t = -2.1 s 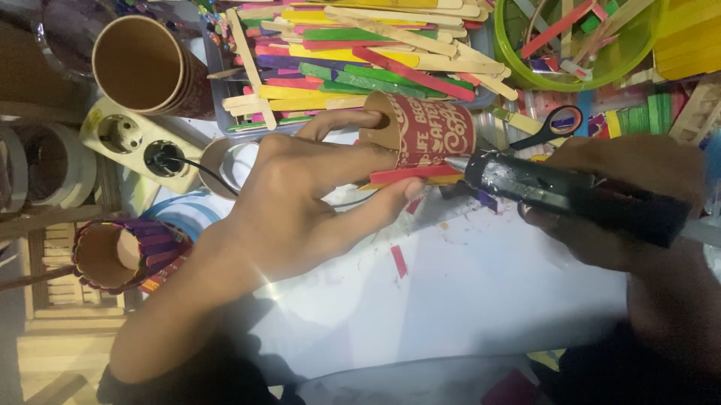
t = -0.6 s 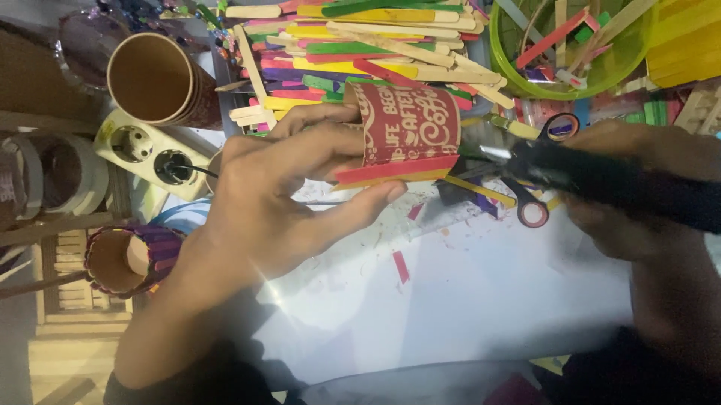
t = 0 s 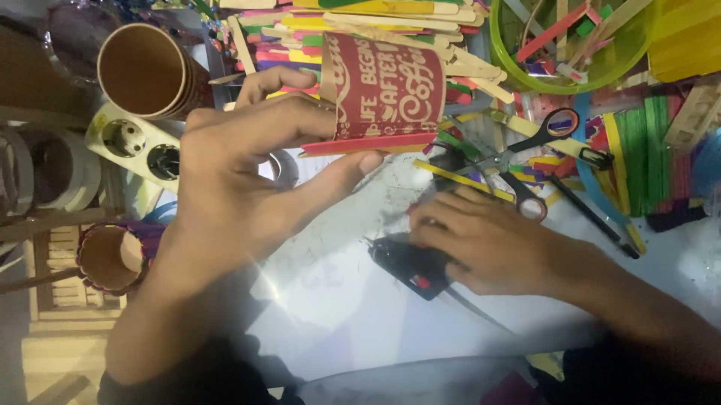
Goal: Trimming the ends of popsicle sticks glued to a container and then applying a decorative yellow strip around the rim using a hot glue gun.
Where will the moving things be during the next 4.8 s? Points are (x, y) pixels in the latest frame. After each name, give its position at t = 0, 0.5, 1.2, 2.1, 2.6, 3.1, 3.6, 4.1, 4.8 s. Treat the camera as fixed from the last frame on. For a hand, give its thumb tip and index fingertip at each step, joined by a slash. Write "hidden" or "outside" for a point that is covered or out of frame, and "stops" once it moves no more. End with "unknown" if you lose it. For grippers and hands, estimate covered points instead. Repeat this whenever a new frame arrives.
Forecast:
red printed paper coffee cup with glued sticks: (381, 92) (376, 85) (369, 87) (452, 146) stops
yellow popsicle stick: (464, 180) (464, 177) (530, 146) (482, 168) (451, 161) (449, 158) (446, 146) (456, 142) (456, 149)
left hand: (375, 165)/(345, 142) (375, 155)/(340, 133) (368, 154)/(332, 120) (444, 196)/(447, 167) (450, 197)/(458, 168) (446, 192)/(457, 158) (444, 184)/(454, 157) (441, 178)/(454, 158) (440, 183)/(452, 164)
right hand: (446, 263)/(413, 242) (492, 198)/(484, 170) (582, 164)/(570, 143) (531, 187)/(532, 169) (504, 184)/(511, 170) (500, 180)/(511, 169) (498, 183)/(507, 171) stops

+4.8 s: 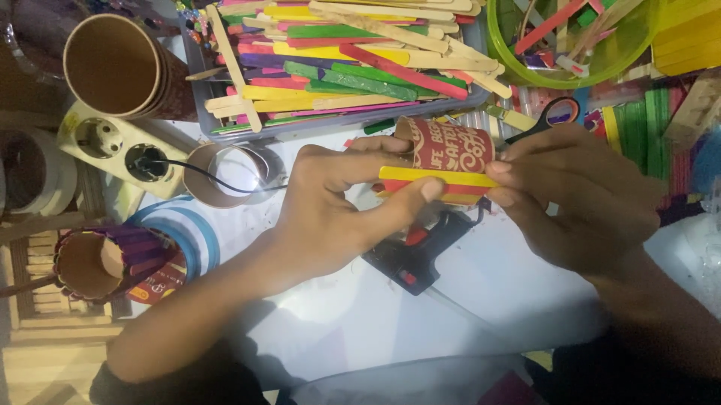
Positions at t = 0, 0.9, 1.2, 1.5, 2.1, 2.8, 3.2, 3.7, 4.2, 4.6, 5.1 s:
red printed paper coffee cup with glued sticks: (446, 154) (447, 157) (453, 156) (454, 159) (458, 158) (455, 148) (452, 148) (439, 158) (451, 149) (452, 150) (459, 146)
yellow popsicle stick: (448, 177) (451, 180) (457, 188) (458, 188) (463, 186) (463, 184) (467, 184) (473, 183) (471, 176) (470, 177) (470, 170)
left hand: (433, 191)/(445, 171) (431, 182)/(444, 176) (439, 193)/(447, 182) (441, 192)/(443, 180) (441, 190)/(441, 193) (446, 197)/(413, 155) (448, 199)/(402, 98) (452, 201)/(424, 97) (446, 188)/(430, 107) (429, 175)/(425, 104) (448, 202)/(433, 99)
right hand: (497, 185)/(501, 177) (493, 178)/(496, 178) (494, 196)/(503, 182) (483, 184)/(501, 184) (492, 187)/(507, 184) (471, 184)/(498, 173) (479, 182)/(513, 156) (470, 182)/(493, 173) (487, 172)/(507, 167) (486, 174)/(513, 168) (498, 166)/(525, 161)

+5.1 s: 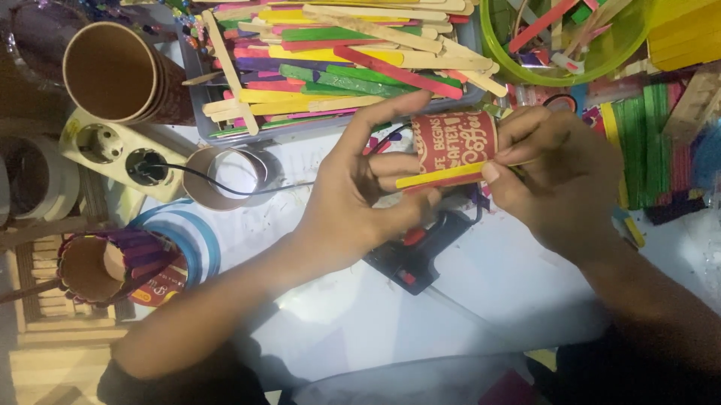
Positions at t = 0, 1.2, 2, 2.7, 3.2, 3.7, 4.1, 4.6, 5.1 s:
red printed paper coffee cup with glued sticks: (453, 146) (447, 153) (403, 122) (378, 100) (380, 98) (378, 97) (374, 100) (400, 132) (406, 145)
yellow popsicle stick: (464, 170) (460, 178) (439, 149) (411, 123) (411, 119) (408, 114) (415, 127) (446, 172) (451, 186)
scissors with black and red handles: (552, 106) (552, 106) (552, 106) (516, 157) (535, 170) (581, 197) (488, 177) (463, 189) (467, 193)
left hand: (442, 203)/(425, 100) (439, 191)/(422, 93) (420, 162)/(372, 63) (387, 138)/(324, 48) (383, 140)/(332, 53) (377, 142)/(300, 28) (383, 154)/(285, 34) (418, 192)/(328, 70) (421, 208)/(357, 105)
right hand: (493, 165)/(520, 160) (472, 181)/(482, 170) (597, 112)/(609, 95) (558, 195)/(531, 141) (580, 214)/(563, 154) (596, 256)/(627, 177) (497, 246)/(518, 156) (468, 215)/(502, 178) (469, 205)/(503, 175)

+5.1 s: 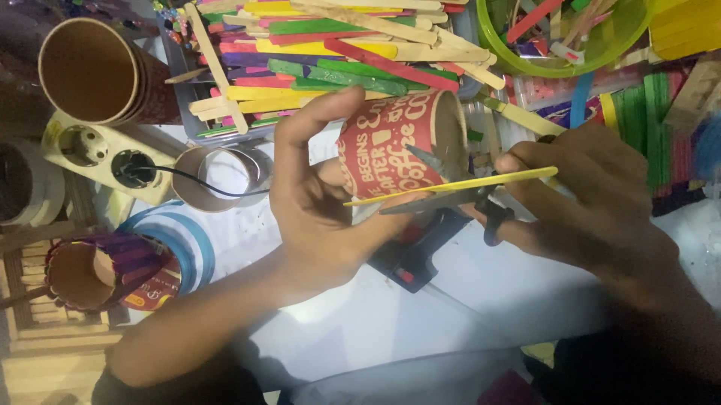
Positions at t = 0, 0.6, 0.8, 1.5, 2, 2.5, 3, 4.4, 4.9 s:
red printed paper coffee cup with glued sticks: (402, 144) (386, 117) (372, 100) (379, 110) (396, 126) (389, 133) (392, 154) (380, 145) (374, 146)
yellow popsicle stick: (451, 187) (375, 164) (361, 148) (356, 154) (375, 166) (380, 180) (387, 194) stops
scissors with black and red handles: (467, 196) (519, 205) (567, 177) (518, 142) (585, 150) stops
dark piece of sandpaper: (441, 170) (441, 170) (441, 170) (441, 170) (445, 176) (556, 161) (464, 209) (442, 166) (448, 155)
left hand: (419, 210)/(350, 102) (400, 168)/(337, 79) (390, 152)/(322, 71) (391, 168)/(329, 106) (406, 179)/(363, 97) (412, 188)/(372, 113) (423, 195)/(373, 105) (416, 198)/(357, 152) (412, 195)/(350, 157)
right hand: (468, 202)/(503, 172) (483, 212)/(510, 215) (518, 204)/(585, 113) (586, 169)/(549, 136) (437, 177)/(435, 171) (581, 179)/(574, 165) (449, 202)/(454, 189) (430, 201)/(440, 163) (443, 196)/(438, 150)

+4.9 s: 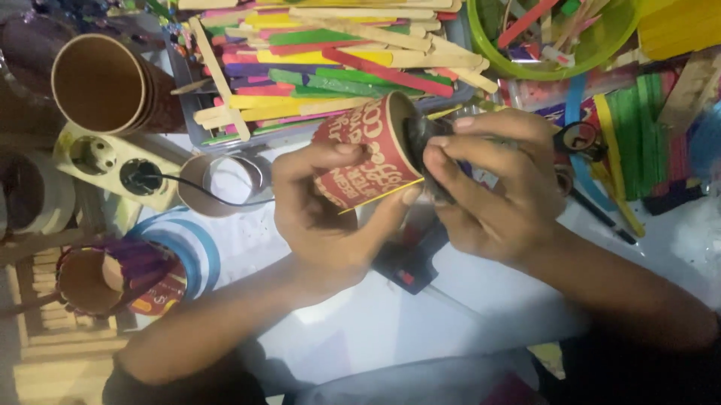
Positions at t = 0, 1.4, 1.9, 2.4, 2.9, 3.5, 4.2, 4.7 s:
red printed paper coffee cup with glued sticks: (366, 151) (374, 147) (381, 150) (382, 147) (388, 149) (382, 153) (385, 149) (401, 149)
yellow popsicle stick: (381, 196) (384, 195) (385, 197) (385, 192) (383, 193) (386, 196) (385, 191) (375, 165)
dark piece of sandpaper: (428, 155) (458, 154) (450, 157) (451, 156) (442, 167) (443, 168) (438, 163) (445, 187)
left hand: (404, 196)/(343, 161) (407, 196)/(341, 171) (406, 196)/(347, 165) (406, 193)/(345, 165) (408, 191)/(347, 161) (409, 198)/(342, 163) (408, 197)/(336, 149) (402, 173)/(355, 98)
right hand: (434, 197)/(428, 154) (433, 199)/(422, 163) (418, 204)/(430, 168) (427, 200)/(430, 171) (434, 199)/(420, 169) (450, 202)/(433, 170) (433, 202)/(430, 166) (422, 202)/(441, 178)

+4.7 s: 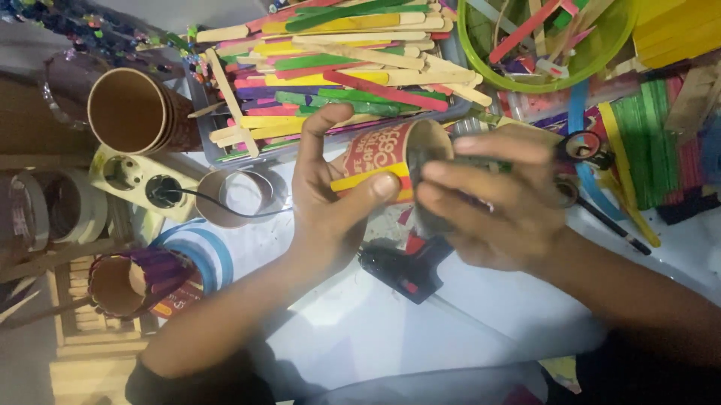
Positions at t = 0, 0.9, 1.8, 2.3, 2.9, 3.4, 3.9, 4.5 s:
red printed paper coffee cup with glued sticks: (392, 161) (380, 178) (364, 167) (355, 175) (362, 203) (372, 193) (373, 183) (378, 182)
yellow popsicle stick: (367, 177) (371, 195) (331, 166) (326, 170) (337, 187) (354, 188) (357, 180) (362, 180)
scissors with black and red handles: (562, 164) (562, 164) (510, 160) (517, 160) (513, 208) (458, 220) (457, 216) (450, 211)
dark piece of sandpaper: (430, 197) (407, 203) (407, 203) (407, 203) (407, 203) hidden hidden hidden
left hand: (391, 184)/(349, 115) (405, 208)/(342, 59) (405, 198)/(377, 97) (394, 206)/(360, 92) (395, 249)/(401, 135) (401, 229)/(416, 148) (405, 216)/(405, 124) (406, 210)/(417, 133)
right hand: (415, 211)/(429, 189) (413, 255)/(426, 160) (548, 173)/(546, 146) (560, 188)/(536, 141) (536, 296)/(528, 185) (486, 308)/(466, 212) (487, 303)/(469, 210) (483, 300)/(465, 208)

